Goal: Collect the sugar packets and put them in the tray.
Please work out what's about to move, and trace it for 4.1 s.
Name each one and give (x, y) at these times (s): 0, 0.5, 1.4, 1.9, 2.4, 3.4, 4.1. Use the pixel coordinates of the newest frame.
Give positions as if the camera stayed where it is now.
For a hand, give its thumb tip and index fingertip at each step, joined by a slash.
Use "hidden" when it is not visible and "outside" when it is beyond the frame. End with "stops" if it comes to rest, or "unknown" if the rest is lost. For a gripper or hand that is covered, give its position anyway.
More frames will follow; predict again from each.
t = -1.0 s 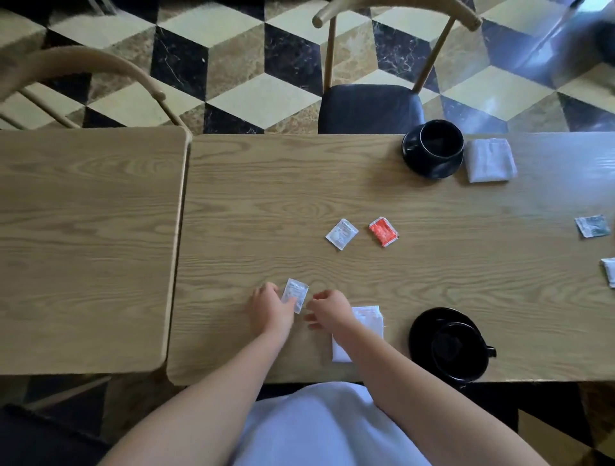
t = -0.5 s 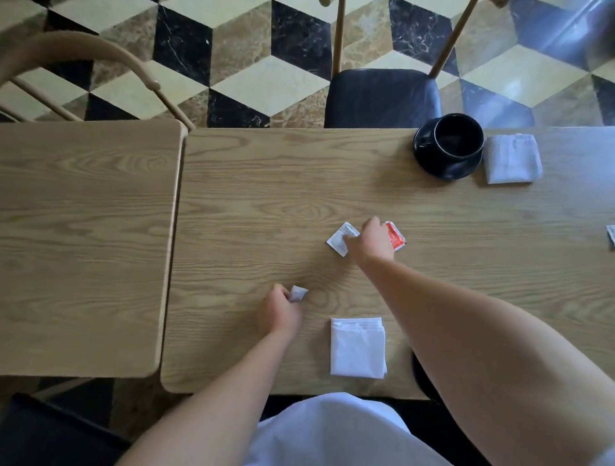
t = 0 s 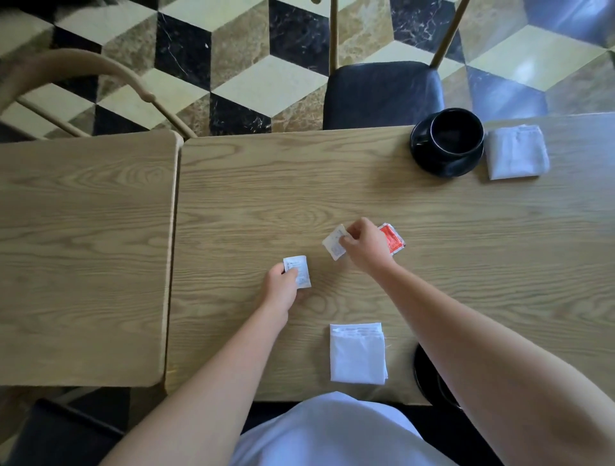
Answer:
white sugar packet: (297, 271) (341, 251) (329, 248) hidden hidden hidden hidden
white sugar packet: (336, 242) (354, 254) (345, 258) (411, 316) hidden hidden hidden
red sugar packet: (391, 239) (391, 239) (387, 245) (434, 335) (475, 392) outside outside
left hand: (293, 274)/(301, 273) (350, 257)/(358, 253) (344, 264)/(345, 254) (414, 324)/(428, 322) (478, 385)/(492, 387) outside outside
right hand: (347, 238)/(348, 235) (350, 249)/(371, 248) (382, 250)/(387, 249) (429, 332)/(433, 335) (468, 403)/(479, 418) outside outside

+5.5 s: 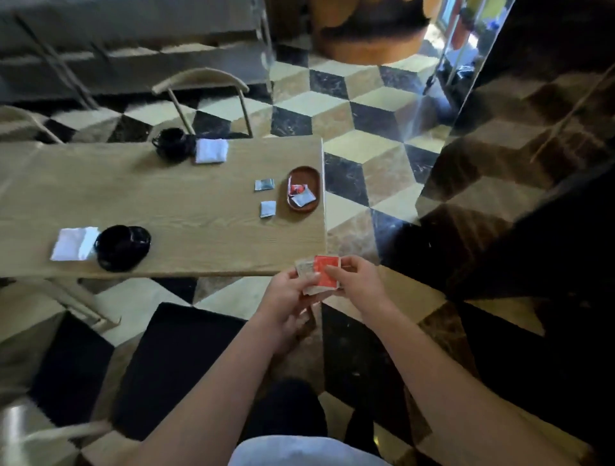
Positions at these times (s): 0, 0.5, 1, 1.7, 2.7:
white sugar packet: (307, 271) (256, 215) (243, 210) (234, 200) (269, 185)
red sugar packet: (327, 272) (272, 213) (254, 208) (246, 197) (278, 179)
white sugar packet: (268, 208) (268, 208) (268, 208) (265, 183) (290, 187)
gray-green sugar packet: (264, 184) (264, 184) (264, 184) (264, 184) (290, 174)
left hand: (318, 277)/(321, 272) (266, 218)/(266, 215) (252, 212)/(249, 209) (243, 200)/(239, 197) (279, 187)/(277, 182)
right hand: (326, 267)/(328, 265) (268, 211)/(273, 213) (267, 200)/(272, 202) (264, 175)/(259, 178) (283, 178)/(283, 180)

